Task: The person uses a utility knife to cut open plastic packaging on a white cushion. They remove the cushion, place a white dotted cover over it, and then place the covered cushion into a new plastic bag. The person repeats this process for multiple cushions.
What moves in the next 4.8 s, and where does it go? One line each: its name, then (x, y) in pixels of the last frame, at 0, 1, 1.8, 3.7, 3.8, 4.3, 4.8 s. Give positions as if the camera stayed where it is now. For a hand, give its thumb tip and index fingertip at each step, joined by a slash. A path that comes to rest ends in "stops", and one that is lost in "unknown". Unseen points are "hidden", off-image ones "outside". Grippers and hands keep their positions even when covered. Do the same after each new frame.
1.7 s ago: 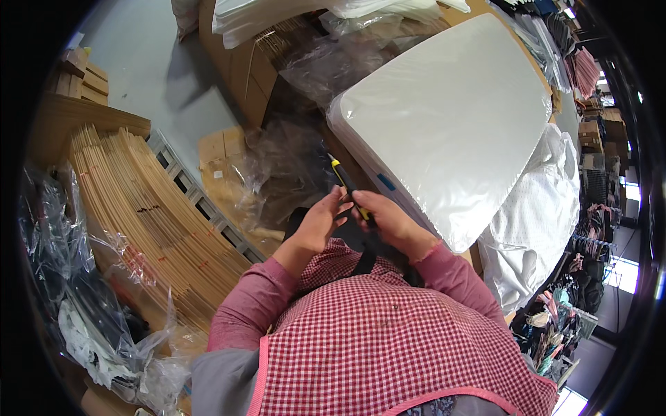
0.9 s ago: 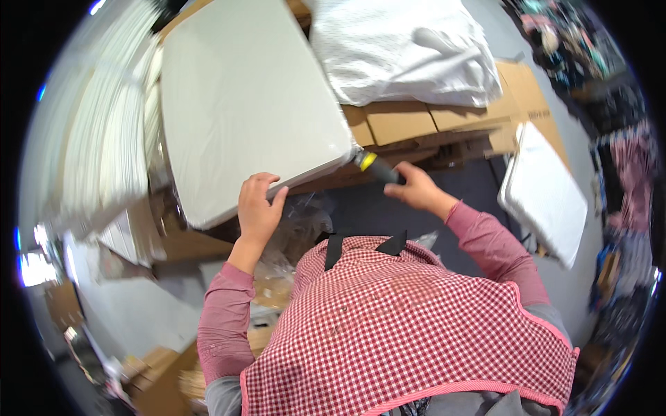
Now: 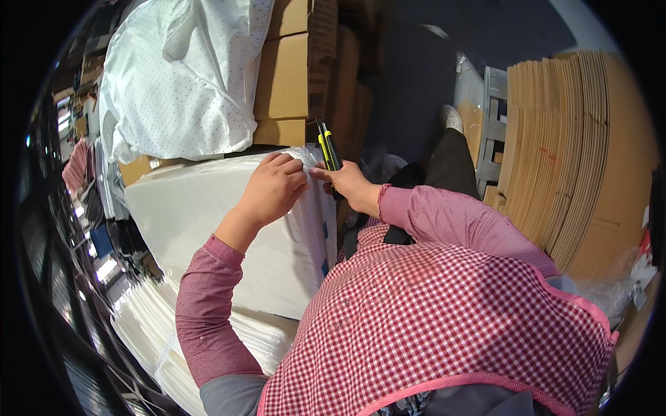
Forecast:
black and yellow utility knife: (330, 153) (291, 149) (320, 182) (200, 222) (191, 211) (182, 216) (231, 230)
clear plastic wrapping: (239, 224) (234, 215) (234, 215) (234, 215) (234, 215) (234, 215) (228, 215)
left hand: (303, 190)/(301, 183) (350, 370)/(350, 365) (273, 238)/(266, 236) (235, 282)/(227, 282) (210, 259)/(203, 254) (215, 259)/(212, 259) (214, 254)/(209, 252)
right hand: (313, 173)/(317, 174) (285, 170)/(298, 156) (331, 199)/(341, 169) (210, 228)/(204, 211) (203, 219)/(195, 203) (194, 219)/(184, 208) (232, 243)/(241, 225)

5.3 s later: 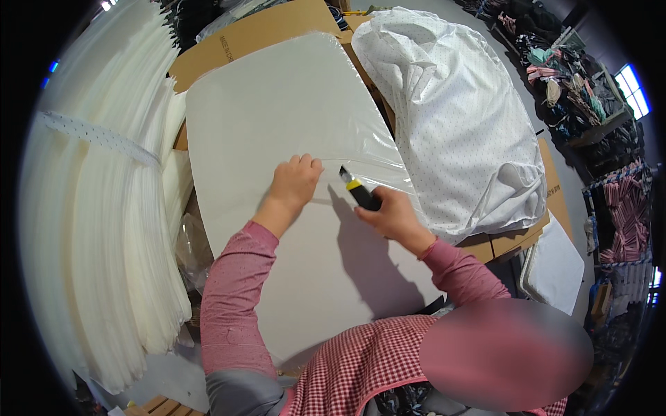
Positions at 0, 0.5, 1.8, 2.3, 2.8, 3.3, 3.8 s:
black and yellow utility knife: (364, 198) (428, 138) (353, 98) (420, 31) (298, 48) (279, 31) hidden
clear plastic wrapping: (307, 172) (353, 134) (296, 86) (266, 67) (182, 161) (170, 168) (171, 94)
left hand: (320, 169)/(312, 168) (402, 140)/(402, 129) (278, 87)/(270, 91) (221, 72)/(219, 87) (155, 170)/(156, 182) (169, 183)/(165, 182) (167, 99)/(166, 98)
right hand: (359, 211)/(376, 208) (406, 137)/(419, 124) (342, 101)/(357, 103) (404, 13)/(406, 25) (301, 57)/(309, 48) (284, 34)/(287, 30) (281, 30)/(284, 27)

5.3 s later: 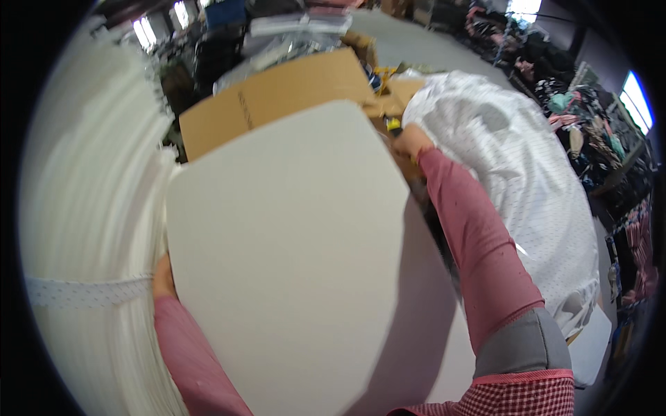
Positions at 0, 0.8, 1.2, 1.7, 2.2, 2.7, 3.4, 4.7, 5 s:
black and yellow utility knife: (398, 131) outside hidden outside hidden hidden outside (176, 377) (170, 345)
clear plastic wrapping: (166, 213) (226, 414) stops
dotted fabric tie strip: (83, 292) (83, 292) (83, 292) (83, 292) (83, 292) (83, 292) (83, 292) (67, 261) (53, 287)
left hand: (162, 242)/(175, 238) outside outside outside outside outside outside unknown
right hand: (394, 147)/(401, 145) outside unknown

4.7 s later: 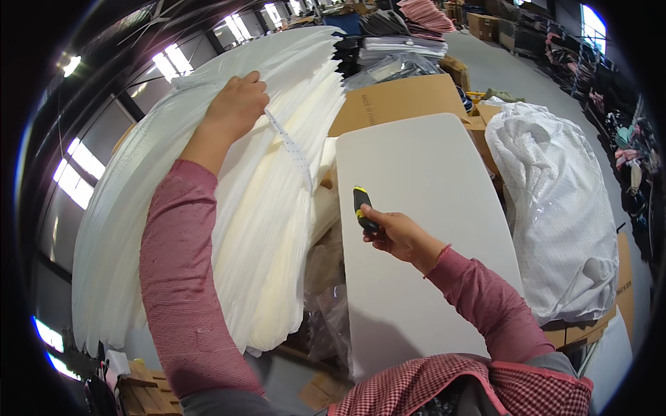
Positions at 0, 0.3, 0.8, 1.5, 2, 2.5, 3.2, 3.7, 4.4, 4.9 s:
black and yellow utility knife: (364, 209) (385, 177) (401, 145) (407, 170) (409, 172) (364, 187) (306, 148) (495, 242) (567, 345) (553, 393)
dotted fabric tie strip: (286, 140) (290, 139) (293, 127) (293, 127) (293, 127) (285, 136) (275, 111) hidden hidden hidden
left hand: (256, 110)/(254, 109) (263, 110)/(260, 108) (355, 130)/(331, 130) (410, 163)/(419, 165) (400, 160)/(418, 149) (251, 99)/(255, 99) (254, 82)/(251, 86) (267, 104)/(262, 75) (485, 408)/(484, 401) (510, 408)/(503, 397)
right hand: (363, 212)/(364, 226) (383, 197)/(385, 201) (404, 170)/(412, 167) (409, 197)/(399, 203) (417, 187)/(406, 203) (360, 176)/(352, 190) (297, 153)/(304, 160) (502, 229)/(484, 235) (577, 337)/(563, 335) (560, 399)/(556, 389)

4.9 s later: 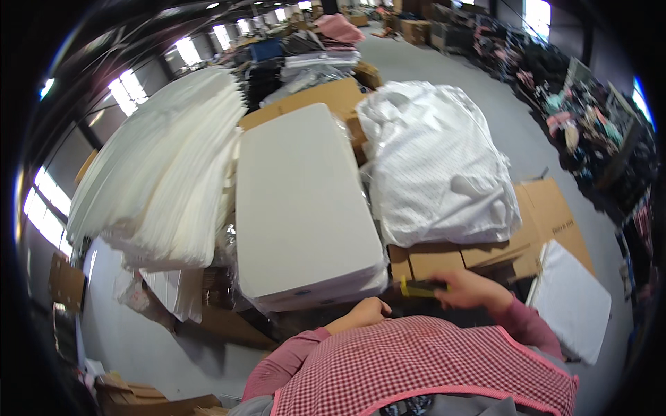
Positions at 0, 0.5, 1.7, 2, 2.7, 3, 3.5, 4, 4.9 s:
black and yellow utility knife: (423, 288) hidden (433, 306) (426, 305) hidden hidden hidden hidden hidden
thin white padding sheet: hidden hidden hidden hidden (119, 159) (119, 159) (136, 140) (157, 162) (304, 201)
left hand: (395, 322)/(388, 314) (407, 303)/(405, 297) (393, 303)/(384, 304) (397, 312)/(379, 305) (383, 300)/(382, 299) (371, 300)/(373, 299) (75, 216)/(73, 210) (203, 173)/(204, 185) (244, 278)/(238, 283)
right hand: (437, 296)/(427, 285) (435, 314)/(429, 305) (427, 315)/(423, 304) (422, 312)/(418, 306) (406, 312)/(397, 311) (398, 298)/(396, 293) (333, 279)/(333, 274) (262, 152)/(256, 172) (355, 211)/(363, 211)

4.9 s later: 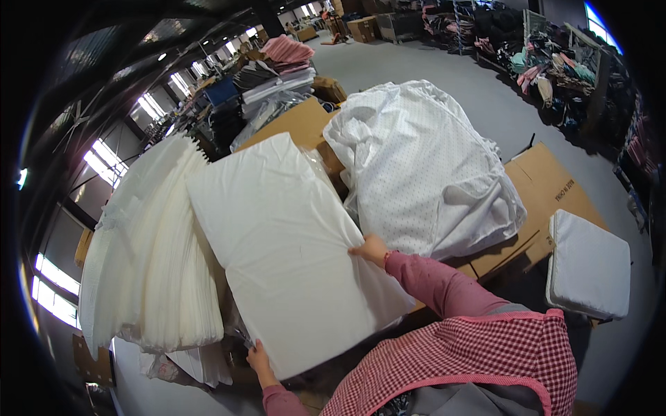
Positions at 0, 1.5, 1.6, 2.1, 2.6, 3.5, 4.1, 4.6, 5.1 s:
white rounded cushion board: hidden hidden (298, 257) (348, 228) (420, 185) (316, 288) (310, 294) (310, 294) (309, 300)
thin white padding sheet: (295, 255) (285, 261) (289, 262) (335, 233) (409, 187) (308, 295) (298, 310) (297, 314) (293, 327)
left hand: (259, 341)/(255, 345) (258, 343)/(256, 344) (265, 350)/(260, 346) (279, 290)/(291, 285) (322, 242)/(343, 229) (300, 381)/(295, 378) (323, 385)/(325, 375) (337, 383)/(331, 375) (334, 380)/(318, 377)
right hand: (349, 253)/(358, 248) (348, 245)/(359, 245) (363, 232)/(372, 229) (428, 179)/(452, 198) (540, 140)/(541, 109) (381, 272)/(375, 248) (352, 372)/(315, 371) (331, 384)/(309, 381) (326, 391)/(303, 386)

